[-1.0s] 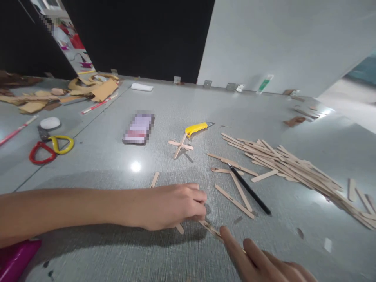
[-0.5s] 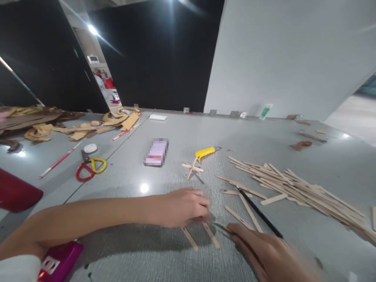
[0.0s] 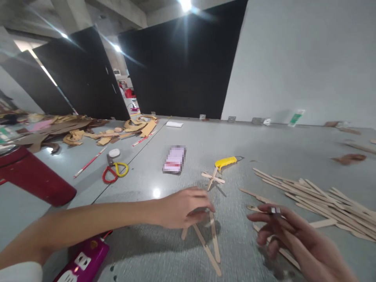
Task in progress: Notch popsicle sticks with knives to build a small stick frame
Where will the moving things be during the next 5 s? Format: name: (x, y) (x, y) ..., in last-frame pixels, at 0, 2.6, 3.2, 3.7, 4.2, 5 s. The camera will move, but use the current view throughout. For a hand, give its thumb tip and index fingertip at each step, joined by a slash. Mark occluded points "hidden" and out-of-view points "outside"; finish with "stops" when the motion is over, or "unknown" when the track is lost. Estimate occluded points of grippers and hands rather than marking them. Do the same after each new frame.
gold metal utility knife: (271, 213) hidden hidden (249, 267) (247, 264) (246, 268)
marked wooden popsicle stick: (214, 237) (212, 244) stops
left hand: (221, 209)/(226, 205) (202, 245)/(225, 253) (203, 245)/(226, 254) (203, 246)/(227, 252) (207, 246)/(228, 254) (208, 247)/(233, 252)

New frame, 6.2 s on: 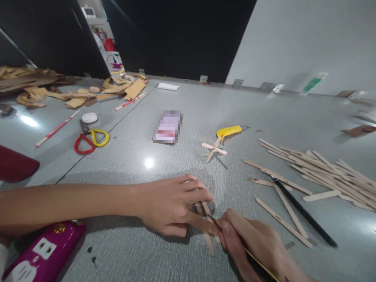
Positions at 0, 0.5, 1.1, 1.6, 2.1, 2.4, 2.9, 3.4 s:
gold metal utility knife: (247, 252) (247, 252) (265, 250) (253, 244) (254, 245) (254, 246) (254, 246) (248, 258)
right hand: (236, 215)/(244, 239) (237, 215)/(241, 240) (246, 208)/(248, 242) (241, 209)/(242, 236) (240, 208)/(242, 235) (241, 210)/(244, 239) (238, 208)/(244, 236) (238, 223)/(241, 247)

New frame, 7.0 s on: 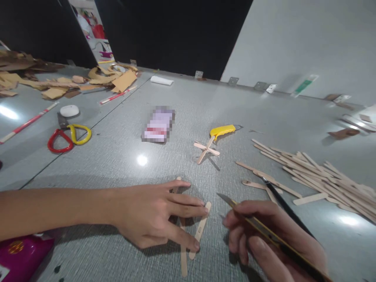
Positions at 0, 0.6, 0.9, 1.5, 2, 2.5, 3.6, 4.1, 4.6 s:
gold metal utility knife: (271, 237) (284, 227) (267, 211) (284, 211) (270, 217) (263, 214) (268, 231) (310, 236) (270, 227)
marked wooden popsicle stick: (200, 230) (200, 229) (199, 228) (215, 219) (225, 209) (226, 211) (222, 213) stops
left hand: (186, 223)/(210, 237) (186, 222)/(210, 237) (185, 220)/(210, 237) (217, 229)/(236, 239) (226, 218)/(245, 224) (225, 221)/(248, 226) (221, 214)/(237, 226) stops
right hand: (257, 219)/(246, 206) (250, 197)/(247, 208) (273, 197)/(250, 172) (317, 234)/(294, 190) (301, 209)/(282, 201) (287, 217)/(276, 204) (307, 223)/(272, 208) (309, 214)/(287, 205) (285, 217)/(276, 206)

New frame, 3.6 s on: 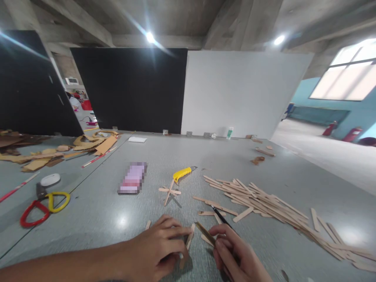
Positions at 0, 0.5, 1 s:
gold metal utility knife: (216, 245) (243, 239) (222, 244)
right hand: (229, 225)/(221, 226) (235, 220)/(232, 221) (228, 230)/(223, 223)

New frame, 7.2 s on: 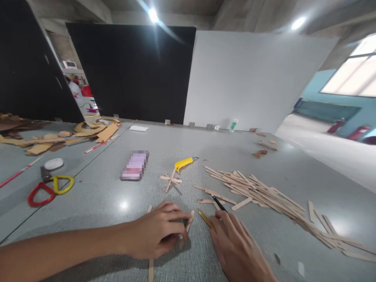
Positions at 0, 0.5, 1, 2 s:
gold metal utility knife: (209, 223) (209, 224) (223, 226) (239, 249)
marked wooden popsicle stick: (188, 227) (187, 227) (186, 229) (193, 238)
left hand: (188, 228)/(200, 233) (190, 228)/(199, 233) (192, 231)/(200, 225) (195, 267)/(212, 247)
right hand: (229, 220)/(219, 215) (228, 217)/(223, 224) (238, 217)/(226, 203) (214, 222)/(224, 246)

